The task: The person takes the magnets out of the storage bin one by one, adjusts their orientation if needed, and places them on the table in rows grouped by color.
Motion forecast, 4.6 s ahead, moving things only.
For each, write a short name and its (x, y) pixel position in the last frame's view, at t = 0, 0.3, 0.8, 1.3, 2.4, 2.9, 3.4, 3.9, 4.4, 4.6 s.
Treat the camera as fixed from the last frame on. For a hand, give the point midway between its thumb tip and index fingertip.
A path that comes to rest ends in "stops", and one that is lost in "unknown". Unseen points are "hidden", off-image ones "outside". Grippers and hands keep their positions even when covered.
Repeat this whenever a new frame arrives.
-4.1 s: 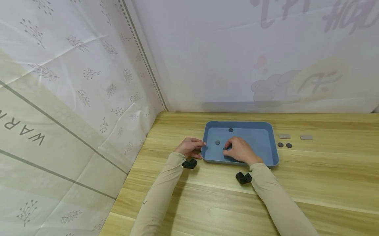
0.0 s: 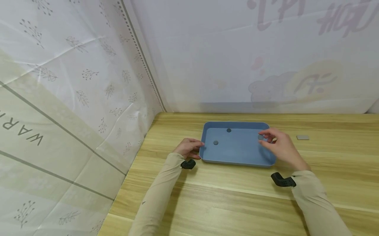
dark gray round magnet: (261, 138) (264, 137) (272, 136) (282, 134) (293, 138) (294, 141) (295, 143) stops
right hand: (255, 139) (259, 139) (267, 136) (277, 135) (289, 139) (290, 141) (289, 144) stops

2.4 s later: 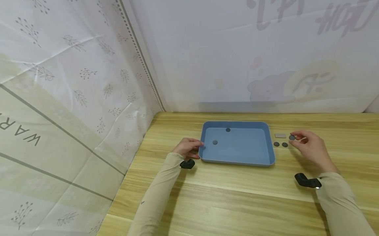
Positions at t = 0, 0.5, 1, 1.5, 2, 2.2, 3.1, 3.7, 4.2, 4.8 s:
right hand: (288, 138) (289, 141) (288, 143) (287, 144) (287, 144) (288, 144) (288, 145) (289, 145) (289, 145) (281, 130)

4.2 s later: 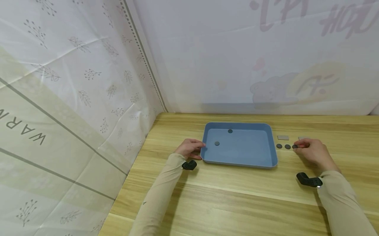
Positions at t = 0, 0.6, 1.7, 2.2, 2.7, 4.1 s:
dark gray round magnet: (217, 144) (217, 144) (217, 144) (217, 144) (217, 144) (236, 141)
right hand: (291, 147) (283, 132) (213, 144) (212, 146) (211, 147) (230, 144)

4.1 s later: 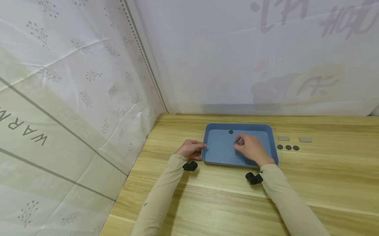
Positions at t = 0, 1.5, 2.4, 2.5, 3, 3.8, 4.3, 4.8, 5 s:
dark gray round magnet: (237, 142) (305, 148) stops
dark gray round magnet: (231, 132) (231, 132) (231, 132) (231, 132) (231, 131) (231, 143) (232, 146) stops
right hand: (231, 144) (301, 148) (254, 134) (243, 136) (227, 135) (228, 147) (227, 148) stops

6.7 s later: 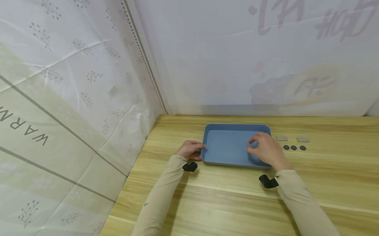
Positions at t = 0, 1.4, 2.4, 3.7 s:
dark gray round magnet: (249, 145) (289, 141) (310, 145) (312, 148)
right hand: (244, 147) (284, 143) (305, 146) (308, 149)

